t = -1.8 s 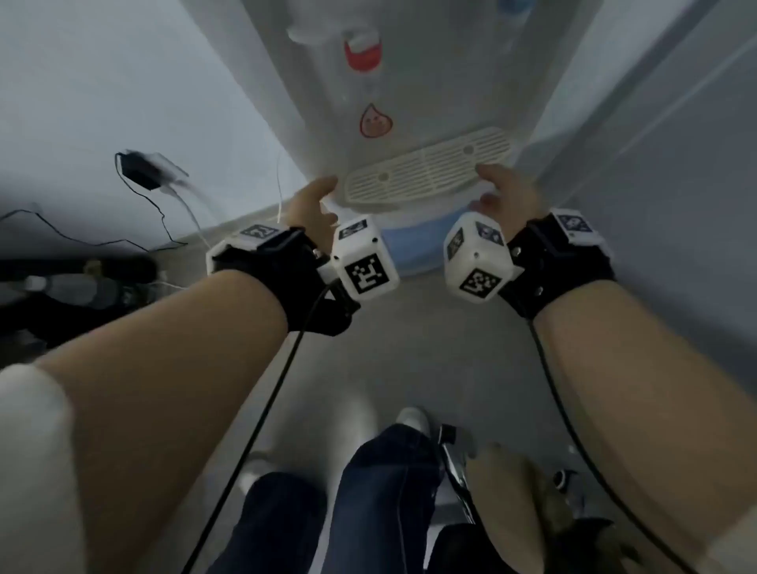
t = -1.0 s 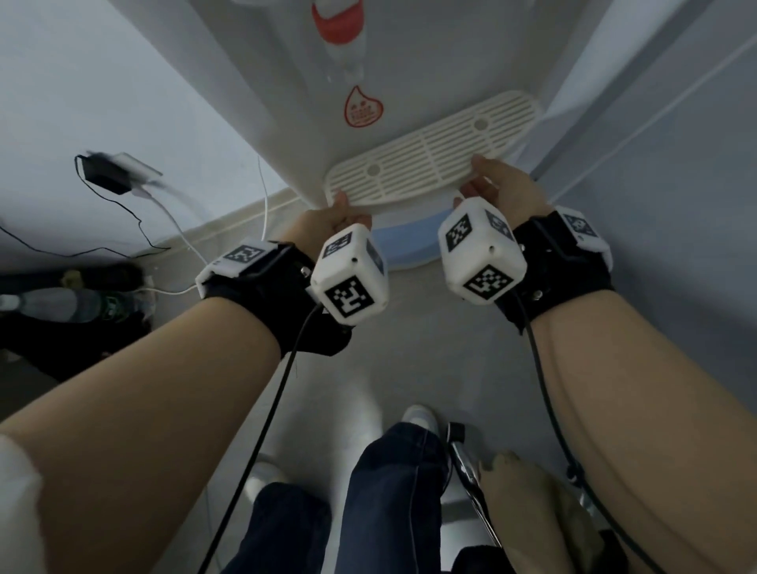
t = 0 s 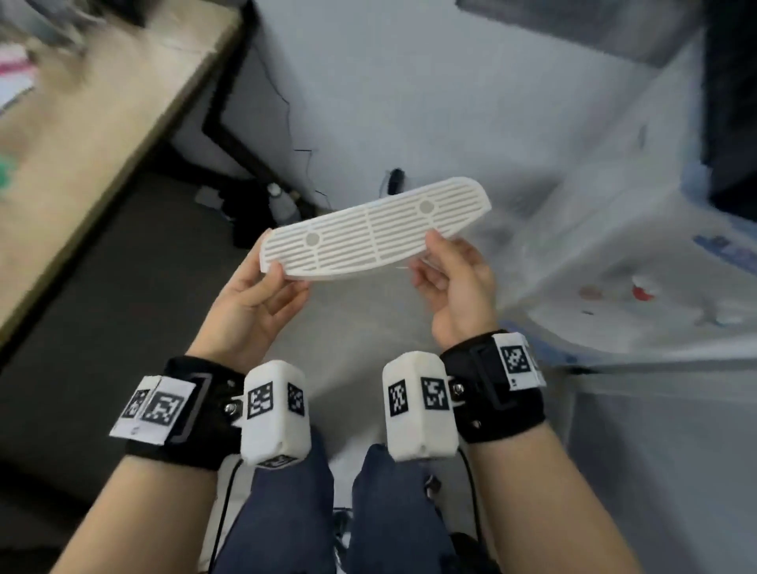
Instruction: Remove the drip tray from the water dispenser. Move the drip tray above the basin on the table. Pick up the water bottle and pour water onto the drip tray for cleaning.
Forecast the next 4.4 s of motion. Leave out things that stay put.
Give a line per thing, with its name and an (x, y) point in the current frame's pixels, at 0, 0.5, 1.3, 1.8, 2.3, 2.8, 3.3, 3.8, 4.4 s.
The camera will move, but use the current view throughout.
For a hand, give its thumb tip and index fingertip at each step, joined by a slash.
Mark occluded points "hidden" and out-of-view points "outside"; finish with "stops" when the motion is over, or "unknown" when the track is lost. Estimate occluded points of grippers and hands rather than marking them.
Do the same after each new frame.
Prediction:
white slotted drip tray: (374, 232) outside outside outside outside outside outside outside outside
left hand: (284, 262)/(283, 230) outside outside outside outside outside outside outside outside
right hand: (423, 237)/(436, 237) outside outside outside outside outside outside outside outside

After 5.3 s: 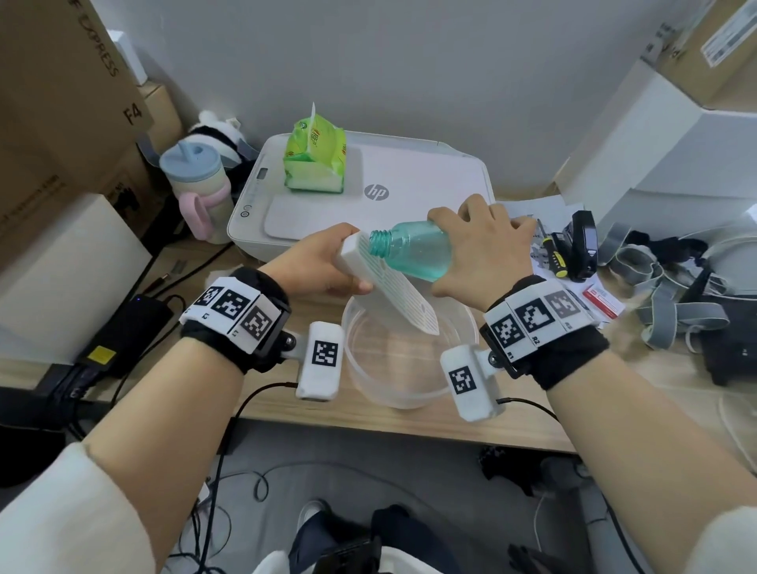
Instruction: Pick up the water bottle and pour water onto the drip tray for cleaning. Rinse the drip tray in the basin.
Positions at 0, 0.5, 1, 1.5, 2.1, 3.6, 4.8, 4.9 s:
white slotted drip tray: (390, 284) (392, 281) (394, 287) (388, 281) (374, 292) (458, 305) (481, 297) (480, 293)
teal water bottle: (423, 250) (431, 245) (440, 241) (460, 267) (479, 286) (534, 306) (554, 325) (554, 325)
left hand: (368, 287)/(369, 247) (372, 284)/(371, 245) (376, 288)/(377, 248) (369, 281)/(372, 238) (353, 300)/(351, 256) (463, 310)/(493, 272) (496, 311)/(510, 273) (494, 307)/(509, 269)
right hand: (439, 284)/(433, 223) (458, 273)/(444, 218) (451, 271)/(453, 215) (480, 289)/(471, 238) (464, 318)/(484, 255) (503, 318)/(538, 290) (590, 231)/(547, 225) (576, 242)/(482, 244)

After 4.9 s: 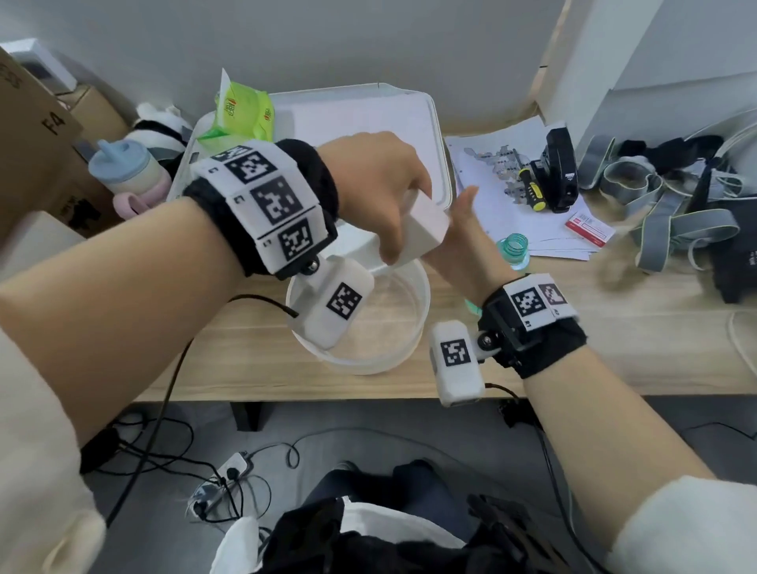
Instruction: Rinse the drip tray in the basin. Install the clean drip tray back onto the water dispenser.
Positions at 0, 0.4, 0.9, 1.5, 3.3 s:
white slotted drip tray: (388, 246) (373, 245) (359, 239) (370, 304) outside
left hand: (398, 260)/(423, 214) (388, 259)/(410, 214) (374, 260)/(383, 194) (300, 359)/(315, 291) outside
right hand: (464, 170)/(398, 191) (467, 185)/(428, 179) (440, 205)/(417, 192) (434, 288)/(466, 270) outside

